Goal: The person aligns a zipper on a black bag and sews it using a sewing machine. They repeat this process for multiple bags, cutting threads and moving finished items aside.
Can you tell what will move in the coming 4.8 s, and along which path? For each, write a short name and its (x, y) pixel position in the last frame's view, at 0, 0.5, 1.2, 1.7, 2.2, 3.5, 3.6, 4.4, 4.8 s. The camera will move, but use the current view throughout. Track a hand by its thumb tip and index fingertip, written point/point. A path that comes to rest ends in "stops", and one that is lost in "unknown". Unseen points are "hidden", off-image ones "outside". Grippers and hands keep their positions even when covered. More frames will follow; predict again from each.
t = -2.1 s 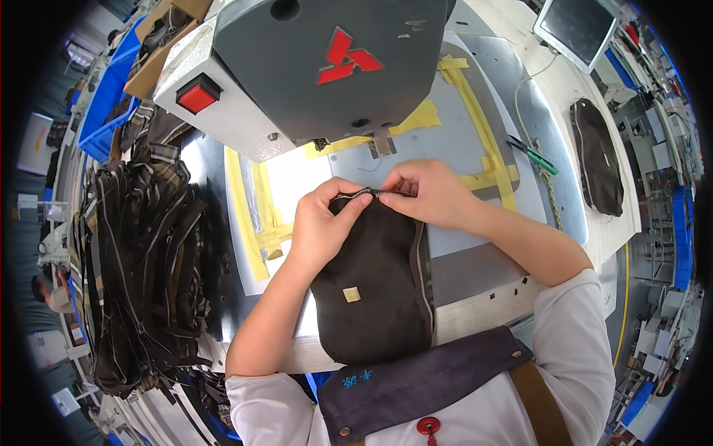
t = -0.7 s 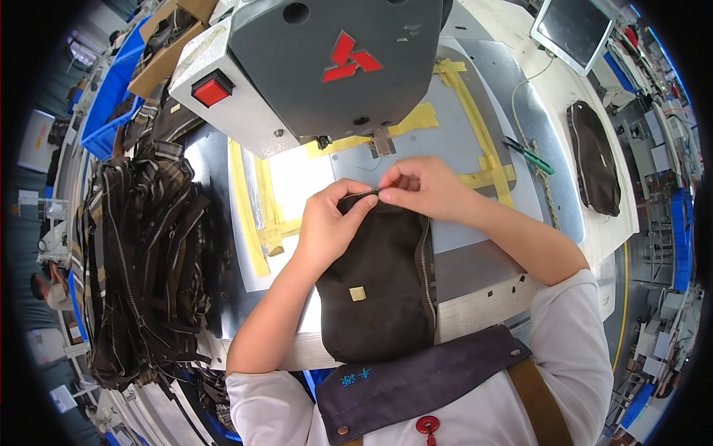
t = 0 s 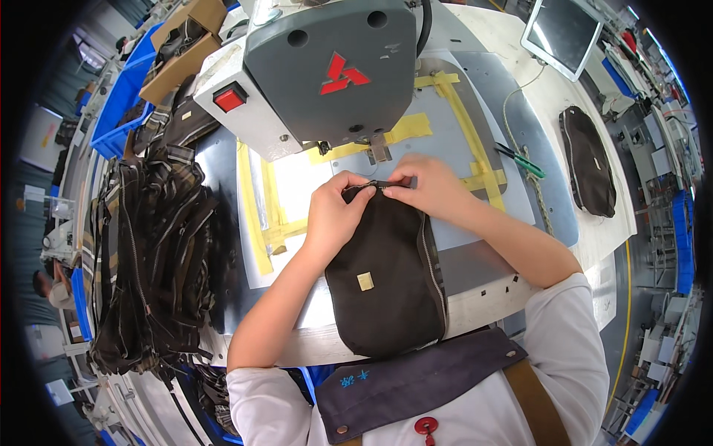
black zippered bag: (385, 273) (391, 264) (384, 245) stops
left hand: (369, 190)/(362, 188) (368, 180)/(359, 175) (369, 159)/(362, 146) (369, 159)/(362, 146) (367, 152)/(359, 145) (370, 190)/(370, 165) stops
right hand: (390, 191)/(395, 184) (392, 172)/(399, 166) (396, 164)/(384, 155) (398, 169)/(386, 158) (396, 172)/(378, 160) (398, 160)/(391, 155) (398, 160)/(391, 156) (403, 171)/(386, 157) (402, 173)/(385, 157)

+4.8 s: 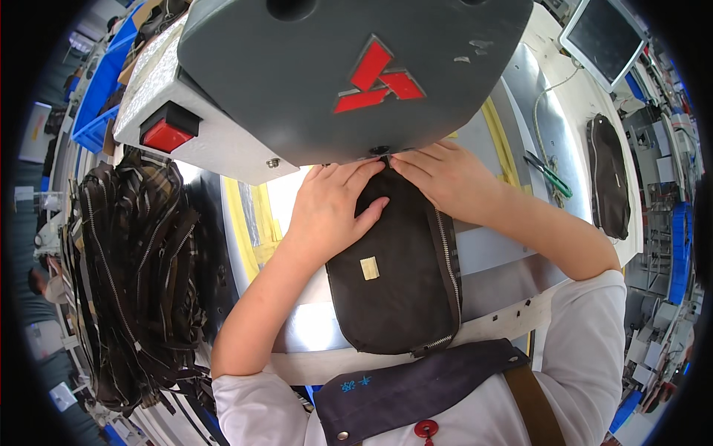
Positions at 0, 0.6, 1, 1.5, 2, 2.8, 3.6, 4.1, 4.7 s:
black zippered bag: (394, 263) (393, 258) (393, 254) (393, 254) (397, 255) (392, 244) (368, 254) (371, 309) (378, 316)
green thread snips: (550, 176) (550, 176) (550, 176) (550, 176) (550, 176) (550, 176) (550, 176) (550, 176) (466, 203)
left hand: (377, 200)/(378, 167) (374, 191)/(374, 160) (372, 188)/(368, 160) (376, 191)/(372, 158) (383, 197)/(376, 170) (373, 181)/(366, 157) (342, 164)/(339, 153) (372, 255)/(374, 241) (381, 255)/(378, 250)
right hand: (418, 180)/(399, 160) (417, 172)/(398, 153) (416, 168)/(397, 150) (414, 173)/(395, 152) (417, 179)/(397, 159) (413, 165)/(394, 146) (384, 166)/(377, 151) (447, 238)/(445, 220) (452, 209)/(461, 195)

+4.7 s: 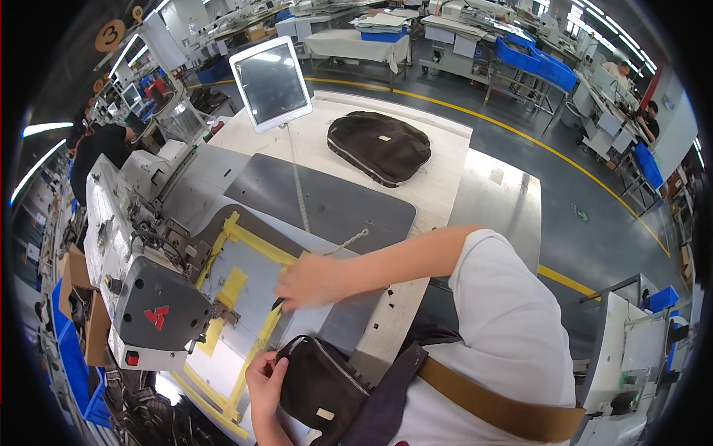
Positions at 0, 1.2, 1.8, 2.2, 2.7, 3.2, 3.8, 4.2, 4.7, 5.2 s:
black zippered bag: (323, 392) (318, 385) (314, 376) (296, 345) (283, 364) (318, 362) (310, 360) (313, 359) (313, 363) (310, 365)
green thread snips: (287, 293) (285, 236) (290, 233) stops
left hand: (285, 360)/(282, 359) (281, 351)/(278, 356) (274, 372)/(272, 386) (233, 374)/(228, 371) (239, 366)/(235, 366) (260, 333)/(245, 329) (257, 342)/(249, 340) (252, 340)/(250, 339) (256, 343)/(253, 344) (251, 344)/(247, 345)
right hand: (292, 302)/(288, 290) (280, 252)/(280, 237) (294, 334)/(289, 331) (263, 319)/(278, 316) (288, 331)/(285, 319) (261, 342)/(247, 327) (253, 323)/(250, 323) (254, 327)/(253, 326) (259, 333)/(250, 333) (265, 339)/(257, 338)

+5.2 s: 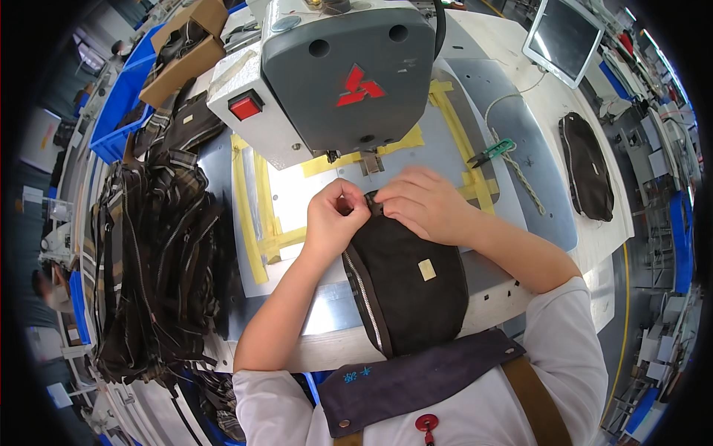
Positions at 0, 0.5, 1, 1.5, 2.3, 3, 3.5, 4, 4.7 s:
left hand: (363, 204)/(358, 201) (374, 205)/(368, 201) (372, 205)/(369, 197) (383, 222)/(386, 219) (375, 217)/(371, 207) (384, 209)/(376, 206) (376, 213)/(373, 204) (384, 219)/(374, 215) (383, 216)/(375, 211)
right hand: (392, 215)/(388, 208) (393, 206)/(393, 199) (391, 210)/(390, 204) (391, 200)/(391, 194) (394, 206)/(394, 200) (391, 204)/(393, 196) (395, 218)/(390, 209) (389, 209)/(390, 201) (388, 204)/(394, 201)

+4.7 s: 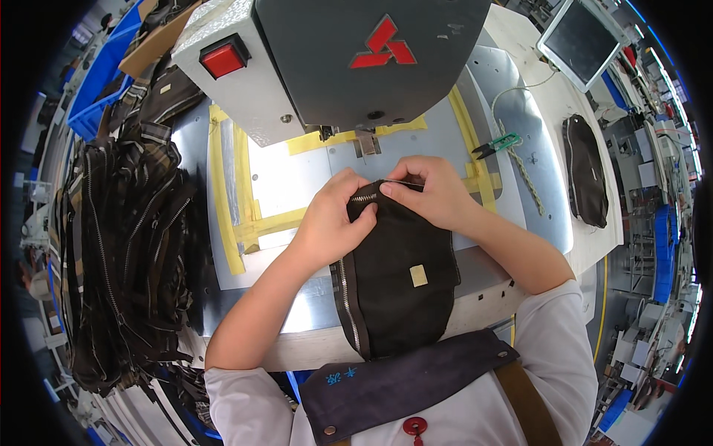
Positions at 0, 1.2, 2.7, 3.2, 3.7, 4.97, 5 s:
black zippered bag: (396, 274) (389, 235) (401, 249) (401, 249) (398, 250) (397, 258) (397, 258)
left hand: (378, 204)/(369, 198) (346, 141)/(337, 141) (368, 177)/(356, 160) (378, 179)/(372, 168) (378, 182)/(373, 171) (364, 196)/(377, 181) (362, 197)/(377, 181)
right hand: (385, 191)/(390, 187) (381, 139)/(384, 140) (383, 158)/(388, 154) (388, 169)/(394, 161) (386, 167)/(393, 169) (403, 197)/(398, 192) (403, 198)/(396, 192)

